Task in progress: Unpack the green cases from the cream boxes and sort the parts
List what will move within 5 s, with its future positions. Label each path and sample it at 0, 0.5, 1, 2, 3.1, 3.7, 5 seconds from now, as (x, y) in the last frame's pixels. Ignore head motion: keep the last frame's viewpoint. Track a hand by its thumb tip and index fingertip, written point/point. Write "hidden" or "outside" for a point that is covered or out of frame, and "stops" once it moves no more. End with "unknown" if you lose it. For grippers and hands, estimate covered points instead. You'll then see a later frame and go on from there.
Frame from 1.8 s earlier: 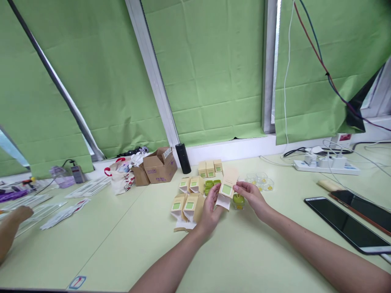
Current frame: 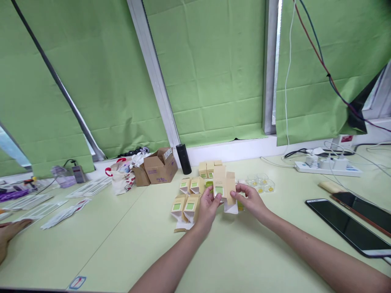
cream cardboard box: (225, 189) (227, 188) (227, 190) (237, 197) (227, 170) (249, 163) (250, 166)
left hand: (222, 193)/(219, 186) (220, 194)/(220, 188) (221, 195)/(220, 191) (221, 203)/(229, 201) (218, 191)/(215, 186) (222, 197)/(224, 196) (225, 201)/(227, 199)
right hand: (230, 192)/(232, 194) (233, 189)/(234, 193) (232, 191)/(236, 197) (238, 189)/(235, 182) (238, 173)/(241, 175) (255, 165)/(256, 164) (236, 191)/(234, 184)

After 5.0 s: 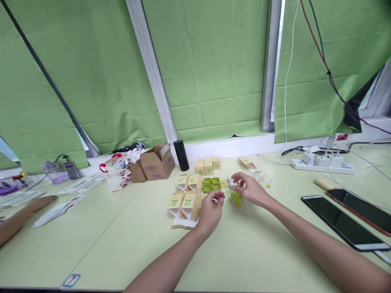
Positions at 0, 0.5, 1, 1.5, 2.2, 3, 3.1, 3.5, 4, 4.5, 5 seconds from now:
green case: (236, 198) (235, 193) (231, 185) (233, 185) (230, 188) (227, 192) (227, 193) (226, 192) (217, 189) (221, 194) (222, 195)
clear plastic cover: (236, 203) (235, 199) (236, 187) (237, 187) (236, 187) (233, 193) (232, 194) (232, 192) (233, 186) (244, 172) (268, 187)
white rounded insert: hidden hidden hidden hidden hidden hidden hidden hidden (221, 189) (226, 194) (227, 195)
left hand: (223, 198)/(224, 196) (223, 199)/(225, 197) (223, 199)/(225, 197) (222, 194)/(223, 192) (226, 186)/(224, 182) (221, 190)/(221, 193) (221, 190)/(220, 193) (221, 189)/(221, 192) (213, 184)/(211, 190) (218, 188)/(216, 195) (220, 188)/(217, 195)
right hand: (234, 188)/(232, 181) (237, 201)/(236, 192) (239, 186)/(234, 180) (240, 184)/(236, 179) (230, 193)/(237, 177) (228, 201)/(229, 184) (228, 201)/(229, 184) (228, 200)/(229, 183) (234, 194)/(234, 180) (249, 178)/(248, 179) (280, 190)/(277, 191)

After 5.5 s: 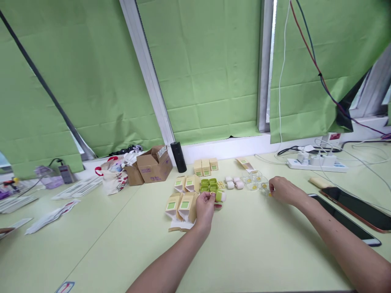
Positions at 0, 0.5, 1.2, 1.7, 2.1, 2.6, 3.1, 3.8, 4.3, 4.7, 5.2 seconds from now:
green case: (219, 197) (219, 197) (217, 195) (223, 192) (227, 190) (223, 194) (220, 196) stops
white rounded insert: (224, 197) (224, 197) (222, 195) (228, 189) (231, 188) (227, 190) (225, 194) stops
left hand: (216, 190)/(215, 196) (217, 190)/(215, 197) (217, 194)/(216, 195) (211, 188)/(212, 196) (214, 189)/(214, 194) (219, 189)/(217, 189) (222, 192)/(222, 188) (225, 195)/(224, 189) (222, 195)/(224, 188) stops
right hand: (278, 194)/(273, 193) (275, 191)/(271, 186) (229, 196)/(215, 190) (227, 193)/(222, 186) (231, 185)/(226, 190) (226, 192)/(224, 187) (226, 197)/(224, 189) (229, 199)/(220, 191) stops

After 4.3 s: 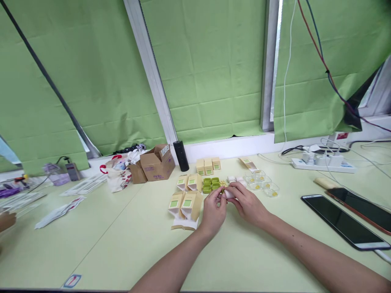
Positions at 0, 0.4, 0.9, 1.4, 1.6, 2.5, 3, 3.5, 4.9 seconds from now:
white rounded insert: (229, 194) (227, 193) (227, 194) (226, 192) (227, 192) (230, 195) (230, 194) (228, 194) (238, 181)
right hand: (232, 197)/(223, 189) (231, 196)/(222, 189) (232, 196)/(223, 189) (238, 195)/(227, 185) (231, 196)/(229, 187) (231, 198)/(225, 190) (231, 198)/(223, 189) (231, 196)/(223, 191) (242, 179)/(237, 181)

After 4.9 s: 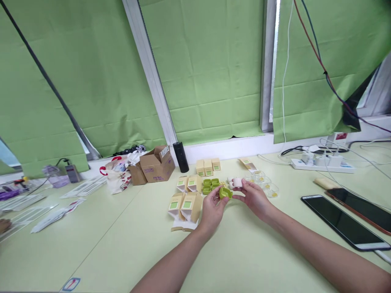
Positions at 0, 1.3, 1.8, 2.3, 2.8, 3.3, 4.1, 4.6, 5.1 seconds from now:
white rounded insert: (237, 182) (244, 176) (244, 179) (243, 190) (244, 191) (243, 191) hidden hidden hidden
right hand: (241, 180)/(236, 182) (240, 181)/(243, 173) (247, 184)/(242, 175) (253, 196)/(246, 197) (255, 196)/(245, 195) (255, 194)/(244, 190) (240, 193)/(237, 181) (241, 188)/(242, 186) (245, 189)/(243, 188)

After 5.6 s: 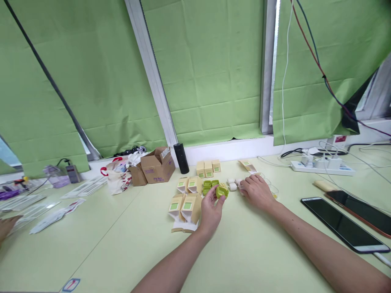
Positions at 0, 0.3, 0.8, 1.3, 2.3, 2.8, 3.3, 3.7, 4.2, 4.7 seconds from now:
green case: (222, 191) (222, 192) (223, 192) (229, 194) (232, 195) (232, 195) (231, 195) (231, 197) (230, 198) (232, 194)
left hand: (226, 195)/(219, 185) (226, 195)/(219, 186) (227, 197)/(218, 189) (227, 199)/(227, 195) (227, 198)/(225, 191) (226, 199)/(226, 193) (226, 198)/(226, 195) (224, 198)/(226, 199) (226, 200)/(227, 201) (219, 192)/(220, 196)
right hand: (244, 188)/(244, 189) (245, 186)/(244, 186) (234, 199)/(231, 190) (233, 200)/(230, 190) (234, 202)/(229, 188) (233, 201)/(231, 188) (233, 201)/(229, 189) (232, 204)/(229, 191) (232, 205)/(228, 192) (236, 201)/(227, 189)

